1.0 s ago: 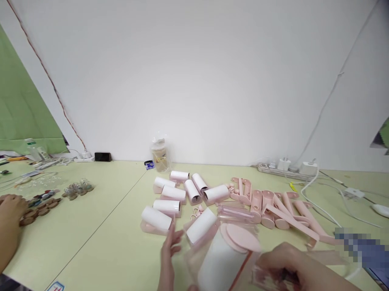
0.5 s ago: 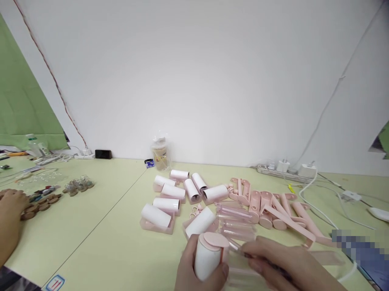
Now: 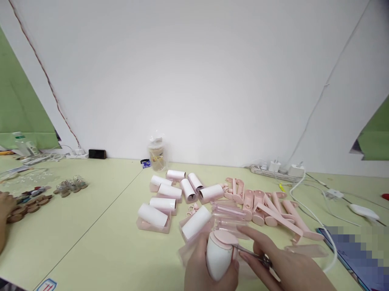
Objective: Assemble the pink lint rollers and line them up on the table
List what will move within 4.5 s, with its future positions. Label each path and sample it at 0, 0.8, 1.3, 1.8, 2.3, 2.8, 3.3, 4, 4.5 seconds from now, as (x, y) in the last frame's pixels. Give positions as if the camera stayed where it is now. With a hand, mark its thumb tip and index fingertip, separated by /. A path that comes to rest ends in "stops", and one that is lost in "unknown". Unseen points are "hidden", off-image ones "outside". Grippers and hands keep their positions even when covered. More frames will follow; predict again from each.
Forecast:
white lint roll: (219, 259) (236, 242) (229, 253) (190, 245) (200, 240) (198, 248) (190, 240) (204, 229) (189, 205)
pink roller frame: (231, 244) (251, 248) (247, 252) (244, 266) (248, 278) stops
thin metal prying tool: (252, 255) (256, 226) (254, 241) (253, 267) (220, 224) (214, 229) (219, 223) (237, 197) hidden
round pink end cap: hidden hidden hidden hidden (208, 237) (206, 244) (209, 233) (203, 246) (197, 257)
translucent pink handle: hidden hidden hidden hidden hidden hidden hidden (216, 217) (208, 238)
left hand: (232, 260)/(224, 242) (245, 222)/(229, 211) (229, 225)/(213, 219) (192, 216)/(189, 217) (204, 247)/(204, 231) (202, 256)/(203, 233) (193, 248)/(191, 230) (214, 237)/(210, 217) (193, 203)/(180, 187)
right hand: (257, 251)/(233, 230) (250, 228)/(241, 207) (249, 246)/(255, 242) (257, 288)/(254, 279) (212, 241)/(203, 232) (213, 249)/(203, 238) (219, 240)/(203, 229) (220, 203)/(204, 200) (202, 220)/(201, 230)

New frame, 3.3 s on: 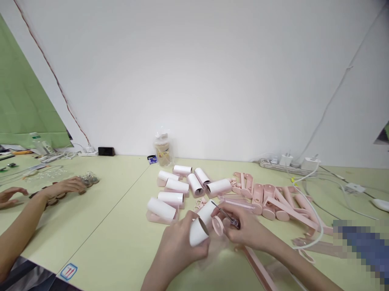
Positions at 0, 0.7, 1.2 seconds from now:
white lint roll: (198, 232) (213, 222) (198, 197)
thin metal prying tool: (227, 216) (247, 190) hidden
round pink end cap: (218, 226) (212, 237) (206, 248)
translucent pink handle: hidden (225, 210) (217, 229)
left hand: (202, 239)/(200, 222) (223, 229)/(218, 210) (202, 195)/(187, 180)
right hand: (227, 233)/(212, 222) (229, 195)/(212, 193) (211, 213)/(209, 222)

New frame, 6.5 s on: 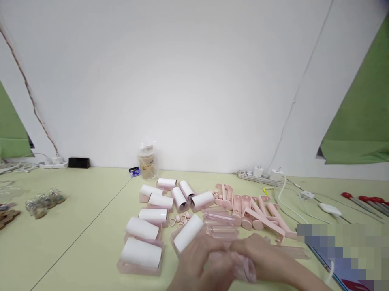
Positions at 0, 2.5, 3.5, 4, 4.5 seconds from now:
white lint roll: (188, 232) (196, 227) outside (217, 276) outside
translucent pink roller cover: (177, 243) (198, 238) (194, 252) (189, 247) (189, 247)
translucent pink handle: (242, 266) (223, 254) (244, 243) stops
left hand: (226, 265)/(234, 259) (193, 250)/(194, 219) (199, 267)/(198, 237) outside/(211, 248) outside/(208, 269)
right hand: (240, 264)/(240, 263) (242, 253)/(231, 240) (251, 283)/(240, 267) (227, 249)/(212, 234) (190, 238)/(185, 245)

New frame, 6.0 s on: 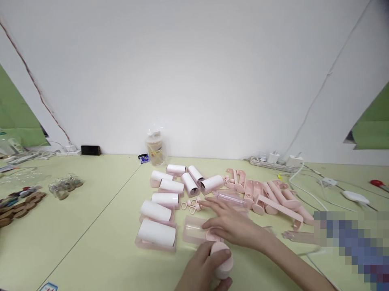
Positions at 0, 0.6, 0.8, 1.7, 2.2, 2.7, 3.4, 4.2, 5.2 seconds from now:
white lint roll: (221, 268) (226, 243) (231, 246) (227, 250) (344, 217) (328, 219) (245, 237) (230, 223) (230, 226)
pink roller frame: (280, 209) (280, 209) (280, 209) (280, 209) (280, 207) (268, 185) (226, 242) (219, 239) (231, 243)
round pink end cap: (221, 256) (237, 269) hidden hidden (383, 246) (360, 250) (265, 259) hidden hidden
round pink end cap: (213, 235) (217, 210) (222, 219) hidden hidden hidden (221, 208) (203, 209) hidden
left hand: (223, 285)/(229, 255) (231, 272)/(230, 237) (226, 275)/(241, 256) (230, 283)/(246, 264) (264, 207)/(269, 200) (264, 196)/(263, 181) (226, 231)/(216, 211) (208, 220)/(191, 207) (215, 217)/(202, 209)
right hand: (212, 233)/(205, 233) (222, 208)/(224, 212) (228, 216)/(219, 214) (222, 213)/(213, 228) outside/(340, 190) (361, 232)/(325, 191) (272, 257)/(234, 210) (252, 223)/(220, 221) (249, 213)/(234, 213)

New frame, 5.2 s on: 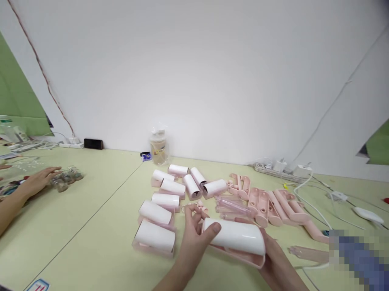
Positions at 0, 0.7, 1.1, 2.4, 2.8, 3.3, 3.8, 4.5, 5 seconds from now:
white lint roll: (235, 237) (234, 248) (225, 238) (258, 251) outside outside outside outside outside
pink roller frame: (234, 254) (240, 266) (231, 256) (277, 248) (221, 276) (221, 281) (221, 280) (226, 289) (227, 290)
translucent pink roller cover: hidden hidden hidden (227, 278) outside outside outside outside outside
translucent pink handle: (269, 246) (269, 246) (269, 246) (269, 246) (269, 246) (269, 246) (269, 246) (260, 247) (251, 264)
left hand: (220, 225)/(205, 215) (229, 239)/(224, 235) (224, 233)/(217, 227) outside/(223, 246) outside/(200, 248) outside/(205, 254) outside/(205, 253) outside/(216, 274) outside/(216, 276)
right hand: (257, 224)/(240, 222) (261, 245)/(245, 245) (253, 245)/(243, 237) (262, 240)/(253, 215) outside/(209, 266) outside/(212, 275) outside/(213, 276) (263, 253)/(255, 237) (255, 266)/(254, 255)

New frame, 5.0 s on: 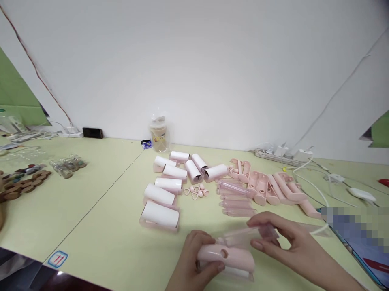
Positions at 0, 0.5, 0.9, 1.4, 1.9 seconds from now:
white lint roll: (231, 272) (226, 269) (220, 268) (224, 276) (237, 278)
translucent pink roller cover: (230, 280) (231, 279) (231, 278) (220, 284) hidden
translucent pink handle: (249, 235) (240, 244) (234, 252) (229, 247) (234, 243)
pink handle plug with loop: hidden hidden hidden (197, 190) (233, 211)
left hand: (221, 263)/(216, 246) (225, 276)/(215, 246) (226, 277)/(208, 233) (240, 283)/(213, 221) (270, 270)/(239, 243)
right hand: (253, 237)/(252, 229) (244, 254)/(240, 254) (232, 256)/(236, 265) (201, 196)/(198, 197) (230, 209)/(222, 207)

